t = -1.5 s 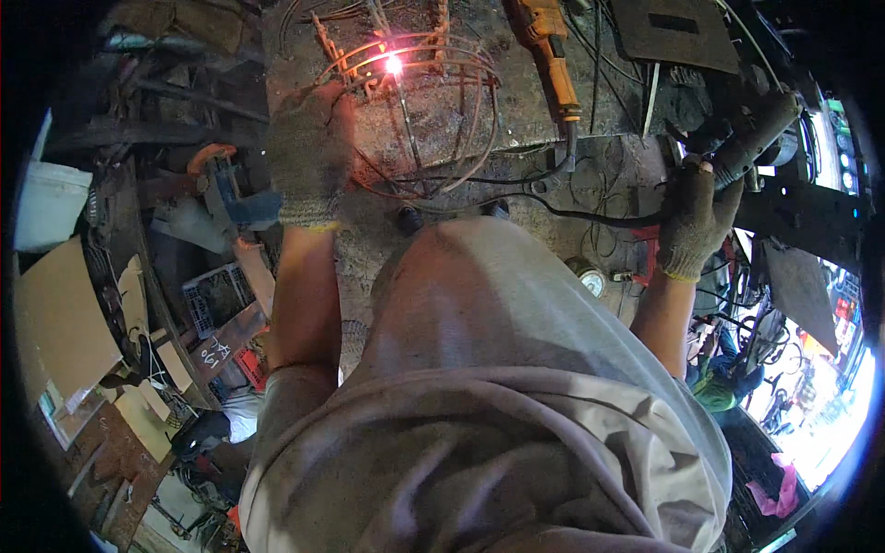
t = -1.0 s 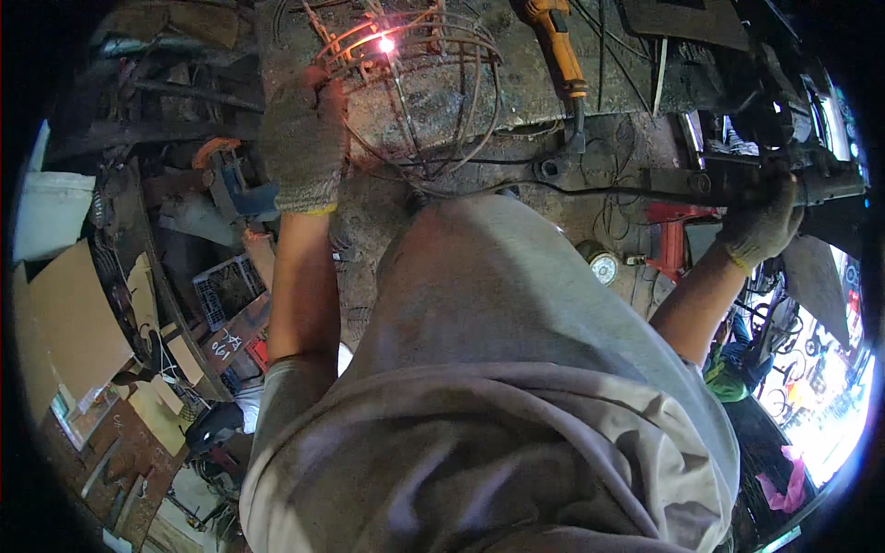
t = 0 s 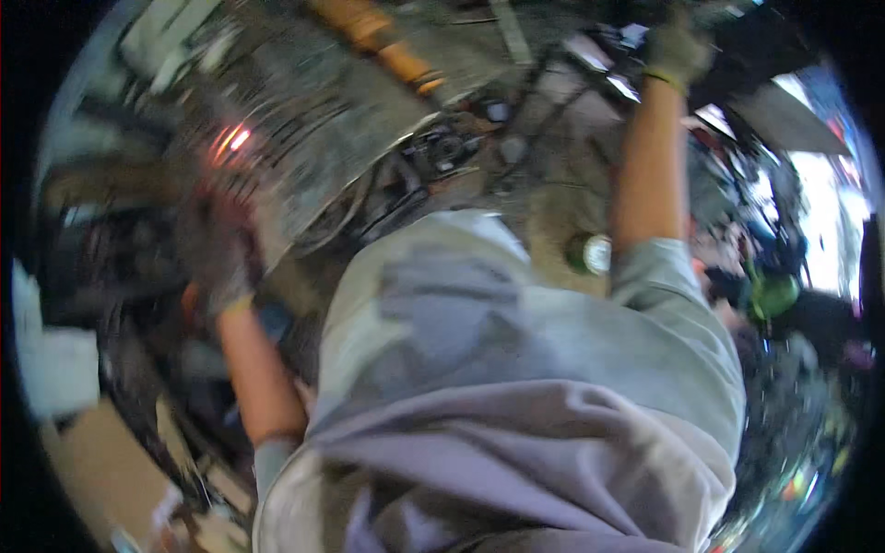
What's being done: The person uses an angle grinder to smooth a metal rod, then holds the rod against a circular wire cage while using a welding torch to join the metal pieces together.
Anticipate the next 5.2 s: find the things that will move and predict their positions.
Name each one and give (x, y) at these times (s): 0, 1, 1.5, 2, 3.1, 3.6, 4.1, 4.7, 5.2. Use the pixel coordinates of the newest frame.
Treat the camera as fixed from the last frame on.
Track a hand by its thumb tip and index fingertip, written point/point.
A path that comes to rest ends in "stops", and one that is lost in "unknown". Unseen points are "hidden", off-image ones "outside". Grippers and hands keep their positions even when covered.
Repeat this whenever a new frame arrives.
circular wire cage: (277, 166) (282, 171) (302, 183) (306, 183) (265, 184) (268, 163) (275, 155) (257, 148) (257, 148)
black welding torch: (691, 19) (636, 58) hidden hidden (672, 20) stops
left hand: (225, 192)/(231, 192) (228, 196)/(215, 194) (212, 196)/(195, 196) (212, 192)/(197, 192) (251, 229)/(239, 219) (246, 225)/(231, 221) (241, 225)/(233, 229) (244, 259)/(247, 266) (250, 257)/(251, 269)
right hand: (665, 11)/(693, 17) (665, 24)/(682, 37) unknown

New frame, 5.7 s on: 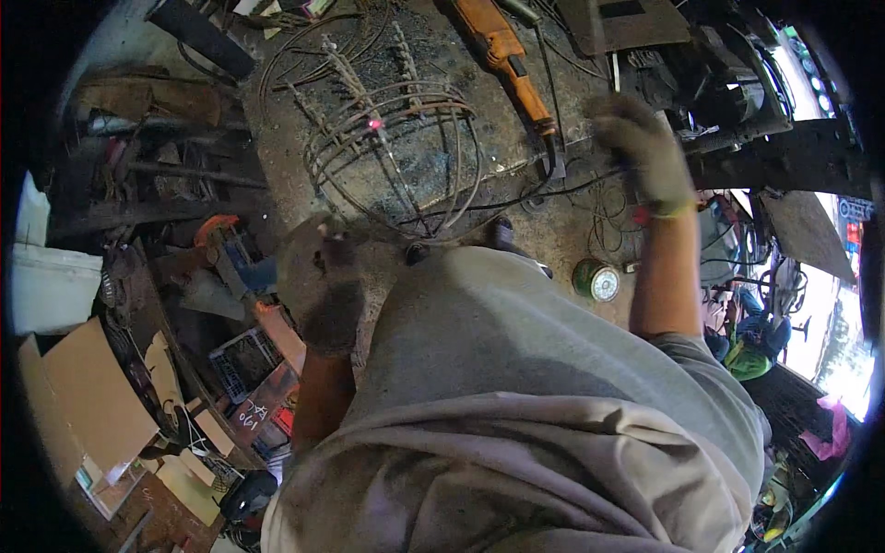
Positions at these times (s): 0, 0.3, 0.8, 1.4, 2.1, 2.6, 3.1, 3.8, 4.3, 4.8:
circular wire cage: (394, 152) (394, 152) (412, 149) (427, 126) (448, 107) stops
orange angle grinder: (506, 55) (506, 55) (506, 55) (506, 55) (496, 49) (468, 26) (508, 41) stops
thin metal rod: (597, 35) (441, 68) (388, 204) (381, 173) (388, 161) (385, 158) (439, 153) hidden hidden hidden
thin metal rod: (549, 80) (549, 80) (549, 80) (549, 80) (549, 80) (549, 80) (549, 80) (549, 80) (549, 80) (551, 62)
left hand: (347, 239)/(332, 213) (447, 203)/(425, 161) (410, 281)/(383, 259) (383, 271)/(363, 245) (386, 257)/(368, 235) (383, 260)/(355, 236) (423, 280)/(391, 250) (501, 208)/(487, 174) (480, 213)/(470, 185) (460, 235)/(452, 211)
right hand: (597, 121)/(584, 112) (438, 153)/(425, 138) (477, 144)/(465, 118) (470, 162)/(461, 112) (498, 123)/(514, 93) (473, 81)/(481, 45) (500, 106)/(467, 116) (518, 137)/(495, 130) (563, 22)/(574, 3) (536, 130)/(535, 99)

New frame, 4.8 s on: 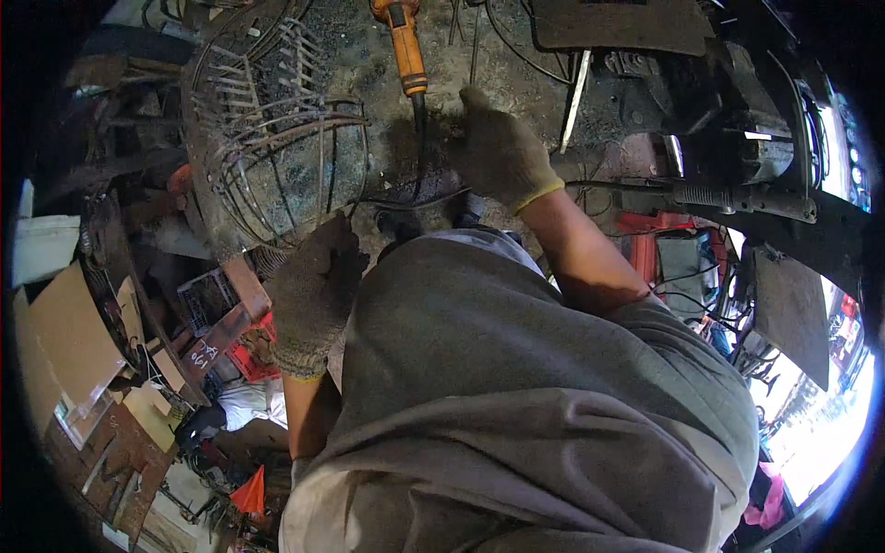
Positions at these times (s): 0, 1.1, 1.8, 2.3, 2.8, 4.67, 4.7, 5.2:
thin metal rod: (474, 58) (390, 182) (308, 164) (231, 255) (243, 218) (256, 203) stops
left hand: (340, 251)/(338, 224) (304, 123)/(316, 120) (309, 289)/(293, 253) (203, 387)/(192, 347) (220, 343)/(203, 297) (234, 316)/(222, 287) (235, 319)/(223, 289) (243, 316)/(231, 281)
right hand: (451, 137)/(464, 97) (477, 246)/(453, 217) (331, 246)/(319, 236) (368, 132)/(351, 109) (369, 146)/(356, 114) (369, 150)/(362, 126) stops

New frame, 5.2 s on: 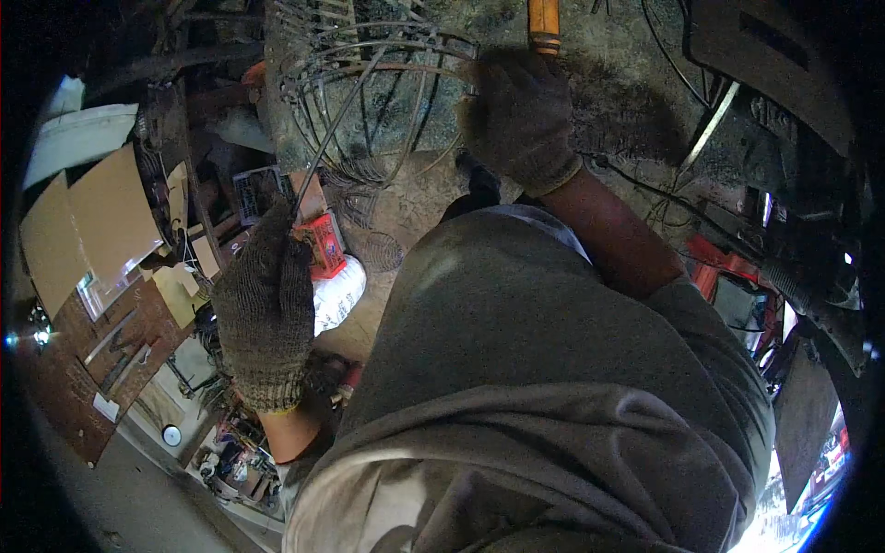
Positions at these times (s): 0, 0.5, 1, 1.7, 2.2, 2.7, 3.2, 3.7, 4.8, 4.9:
orange angle grinder: (543, 24) (543, 24) (543, 24) (543, 24) (544, 10) (580, 6) (611, 4) stops
left hand: (291, 249)/(285, 208) (296, 252)/(287, 219) (306, 256)/(297, 223) (289, 260)/(284, 225) (290, 257)/(284, 220) (291, 257)/(285, 219) (302, 251)/(290, 221) stops
right hand: (476, 99)/(475, 67) (471, 96)/(471, 59) (477, 89)/(473, 67) (490, 83)/(483, 63) (516, 70)/(519, 28) (572, 59)/(582, 13) (608, 48)/(625, 15) (486, 91)/(484, 57) (482, 94)/(478, 70) (471, 114)/(462, 80)

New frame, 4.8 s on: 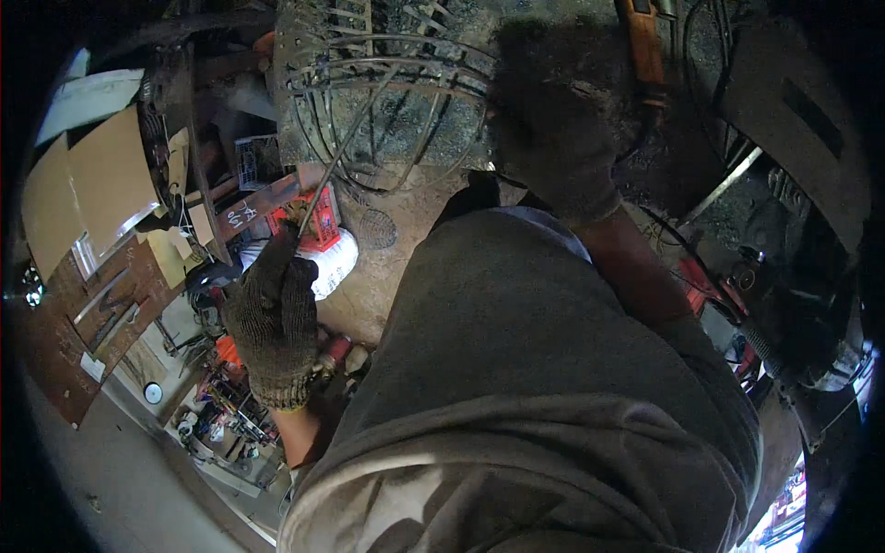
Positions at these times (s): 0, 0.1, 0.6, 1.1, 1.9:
black welding torch: (781, 376) (781, 376) (781, 376) (781, 376) (795, 354)
thin metal rod: (343, 145) (342, 148) (337, 145) (331, 161) hidden
left hand: (302, 267)/(288, 236) (299, 265)/(287, 233) (298, 253)/(290, 217) (303, 239)/(292, 198) (292, 213)/(282, 171)
right hand: (495, 118)/(495, 92) (481, 139)/(476, 102) (434, 191)/(430, 125) (467, 210)/(460, 161) (762, 299)/(773, 330)

